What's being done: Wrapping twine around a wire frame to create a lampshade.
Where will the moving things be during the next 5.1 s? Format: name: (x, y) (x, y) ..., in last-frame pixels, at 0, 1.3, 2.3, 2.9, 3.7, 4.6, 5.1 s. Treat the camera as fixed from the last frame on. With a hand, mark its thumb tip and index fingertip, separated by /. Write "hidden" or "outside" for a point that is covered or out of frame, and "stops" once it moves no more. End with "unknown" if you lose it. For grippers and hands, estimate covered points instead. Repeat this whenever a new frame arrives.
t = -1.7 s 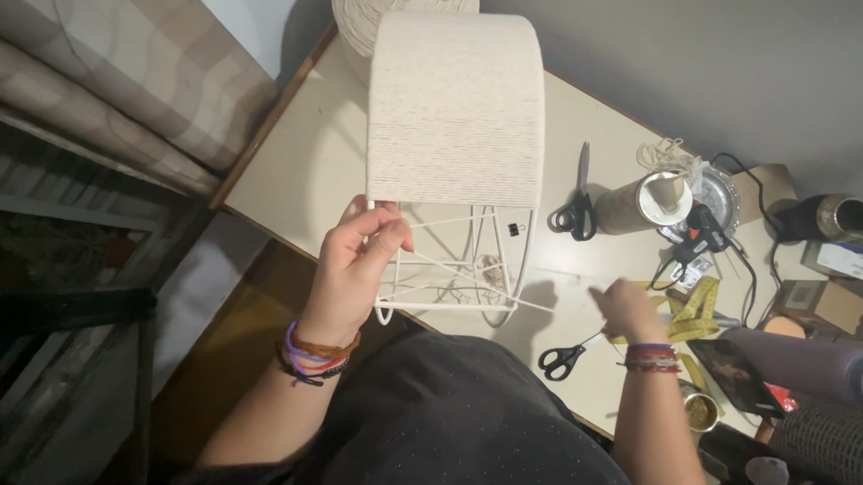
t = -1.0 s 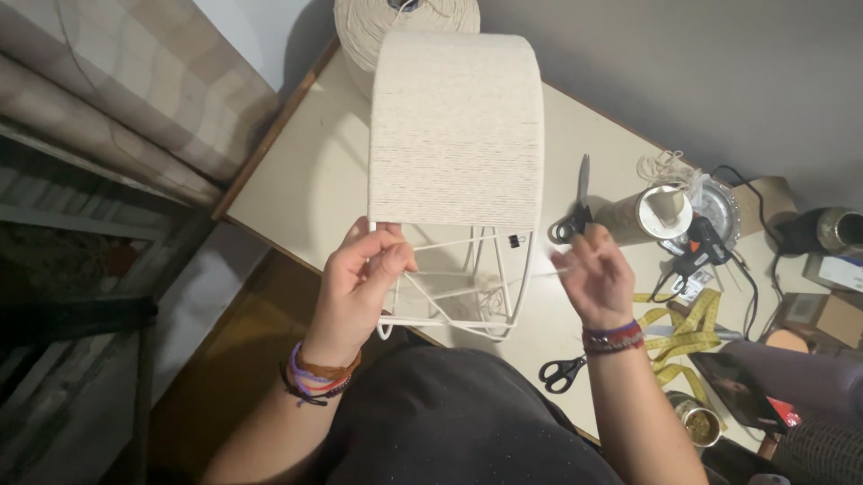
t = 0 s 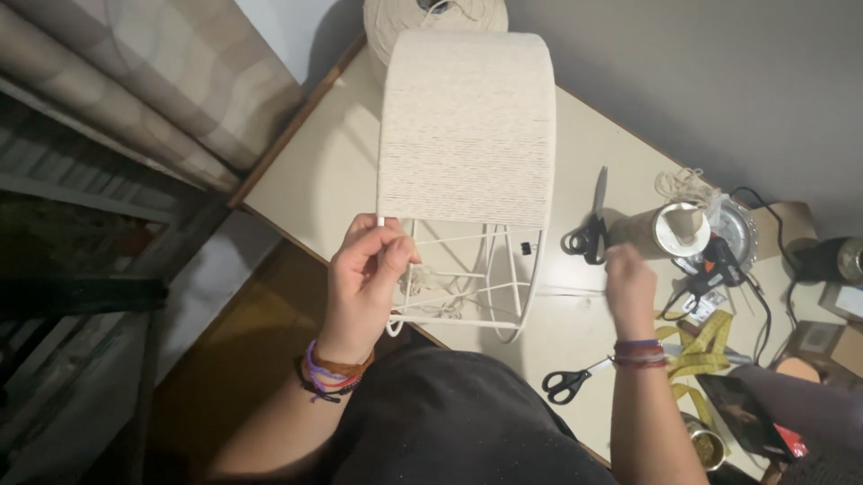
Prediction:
twine-wrapped wire lampshade frame: (464, 185) (471, 174) (484, 192) (486, 191) (480, 194) (481, 194) (477, 186)
left hand: (407, 240)/(412, 265) (425, 243)/(429, 266) (385, 251)/(386, 250) (466, 210)/(478, 198) (409, 263)/(417, 285) (412, 296)/(418, 285) (400, 283)/(415, 267)
right hand: (612, 258)/(608, 273) (562, 274)/(569, 279) (552, 268)/(544, 292) (528, 298)/(491, 247) (578, 252)/(566, 258) (626, 284)/(629, 300) (563, 259)/(541, 252)

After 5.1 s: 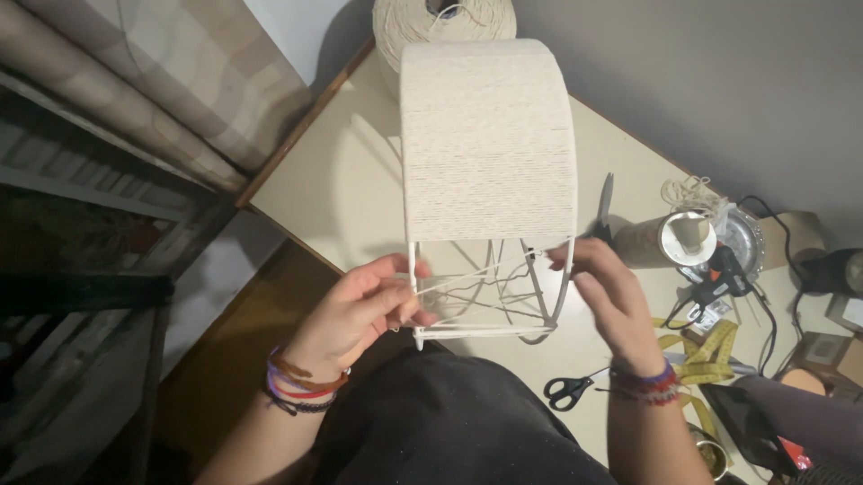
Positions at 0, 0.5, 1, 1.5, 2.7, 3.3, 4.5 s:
left hand: (410, 289)/(424, 273) (396, 268)/(404, 263) (444, 261)/(451, 232) (224, 165)/(236, 152) (418, 271)/(424, 289) (414, 303)/(419, 286) (394, 260)/(395, 254)
right hand: (573, 269)/(551, 261) (539, 292)/(524, 300) (554, 313)/(493, 259) (540, 293)/(515, 270) (469, 311)/(448, 298) (489, 358)/(470, 344) (531, 295)/(529, 319)

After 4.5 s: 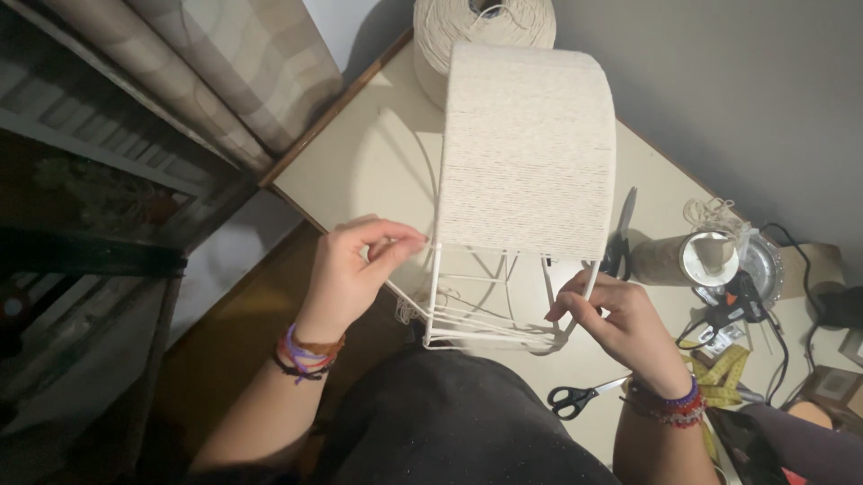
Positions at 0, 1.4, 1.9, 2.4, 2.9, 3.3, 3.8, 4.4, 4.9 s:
black binder clip: (547, 261) hidden hidden hidden hidden hidden hidden (617, 264) (609, 261)
left hand: (424, 249)/(426, 242) (454, 341)/(480, 353) (549, 335)/(569, 369) (414, 251)/(410, 276) (436, 254)/(426, 253) (427, 256)/(420, 259) (432, 248)/(421, 255) (437, 248)/(430, 253) (439, 243)/(432, 249)
right hand: (556, 296)/(551, 319) (571, 289)/(507, 258) (553, 302)/(505, 259) (545, 313)/(506, 276) (541, 312)/(509, 275) (581, 260)/(569, 259) (559, 266)/(561, 269) (625, 277)/(643, 279) (616, 273)/(634, 277)

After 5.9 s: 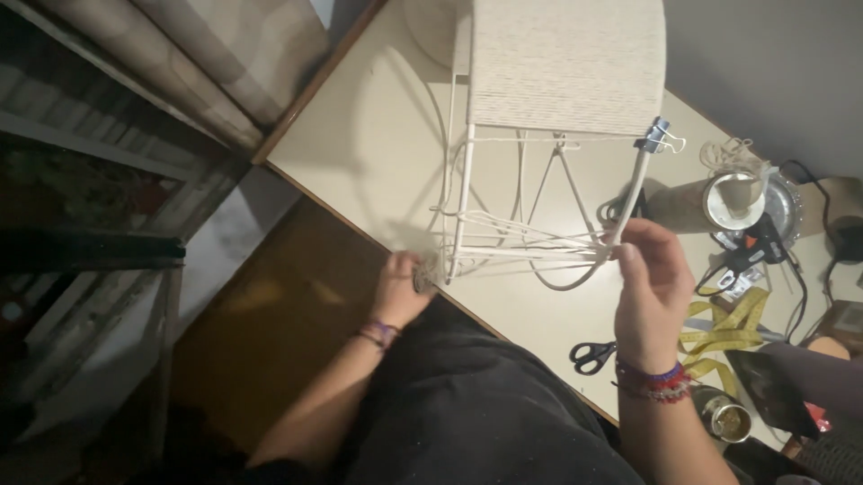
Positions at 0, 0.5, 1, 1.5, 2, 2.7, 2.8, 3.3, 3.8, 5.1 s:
small bundle of cream twine: (426, 273) (430, 208) (631, 194) (632, 363) (682, 364) (374, 306) (362, 282) (492, 239) (617, 199) (529, 331)
left hand: (430, 289)/(421, 260) (441, 200)/(443, 185) (533, 133)/(565, 114) (546, 338)/(568, 321) (463, 372)/(460, 379) (382, 318)/(393, 276) (364, 286)/(375, 253) (498, 159)/(503, 152) (510, 166)/(515, 154) (324, 275)/(331, 272)
right hand: (620, 240)/(626, 218) (637, 225)/(635, 215) (627, 195)/(626, 200) (660, 369)/(630, 358) (705, 397)/(665, 374) (377, 321)/(366, 306) (369, 304)/(349, 285) (664, 189)/(657, 181) (617, 183)/(613, 181) (578, 359)/(543, 340)

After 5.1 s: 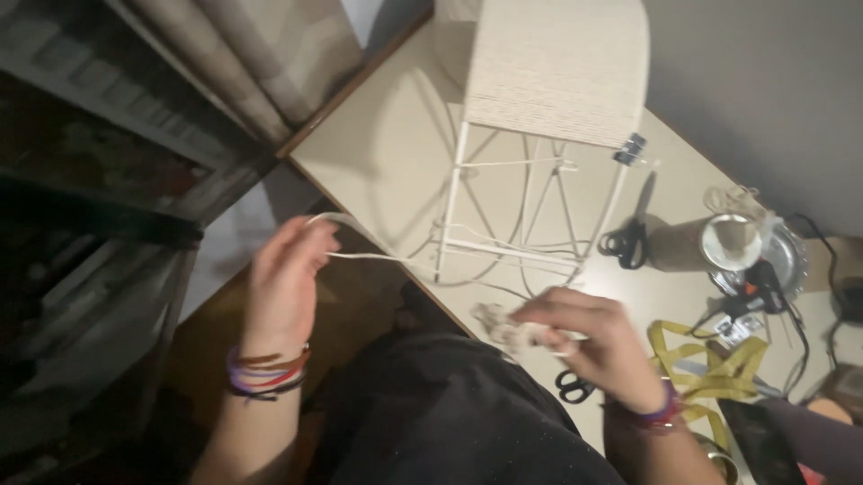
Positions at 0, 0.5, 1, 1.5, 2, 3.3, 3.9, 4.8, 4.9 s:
small bundle of cream twine: (510, 330) (352, 233) (547, 149) (680, 183) (654, 322) (423, 163) (651, 177) (654, 311) (633, 301)
left hand: (321, 239)/(328, 238) (368, 245)/(377, 222) (546, 164)/(545, 168) (478, 154)/(474, 162) (508, 257)/(552, 255) (432, 168)/(422, 157) (550, 164)/(547, 172) (529, 370)/(511, 354) (485, 347)/(463, 337)
right hand: (540, 338)/(513, 324) (388, 285)/(374, 252) (640, 216)/(641, 206) (629, 228)/(628, 204) (596, 346)/(585, 330) (578, 267)/(568, 254) (619, 208)/(620, 192) (629, 321)/(614, 315) (616, 306)/(612, 303)

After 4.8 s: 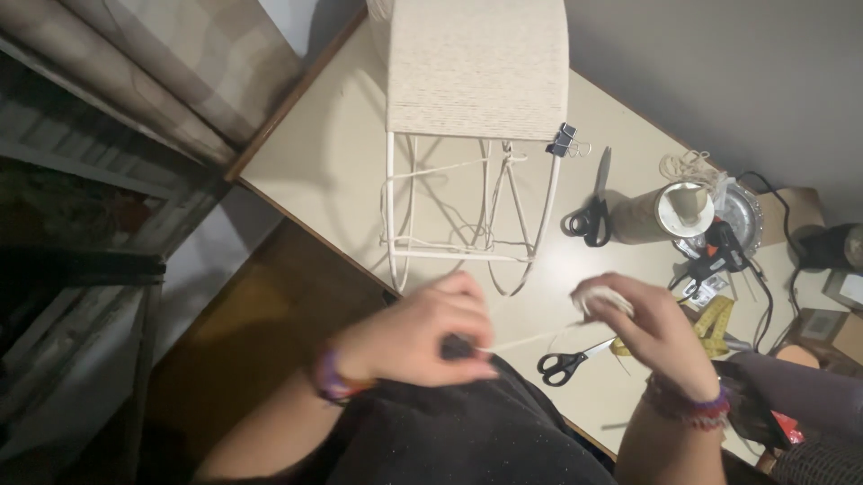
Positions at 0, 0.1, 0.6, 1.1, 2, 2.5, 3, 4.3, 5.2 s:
twine-wrapped wire lampshade frame: (473, 127) (473, 127) (473, 127) (473, 127) (473, 127) (473, 127) (473, 127) (479, 163) (477, 166)
small bundle of cream twine: (603, 300) (589, 287) (510, 254) stops
black binder clip: (561, 140) (561, 140) (561, 140) (561, 140) (561, 140) (594, 172) hidden hidden hidden
left hand: (492, 374)/(473, 360) (440, 360)/(419, 353) (383, 311)/(378, 316) (436, 316)/(440, 345) (521, 226)/(508, 163) (428, 197)/(436, 201) (415, 233)/(430, 233) (381, 204)/(386, 204) (382, 223)/(393, 223)
right hand: (590, 307)/(575, 301) (580, 290)/(576, 287) (558, 283)/(556, 257) (508, 347)/(498, 319) (600, 193)/(581, 189) (609, 171)/(589, 181) (543, 228)/(544, 229) (560, 248)/(542, 275) (568, 222)/(557, 272)

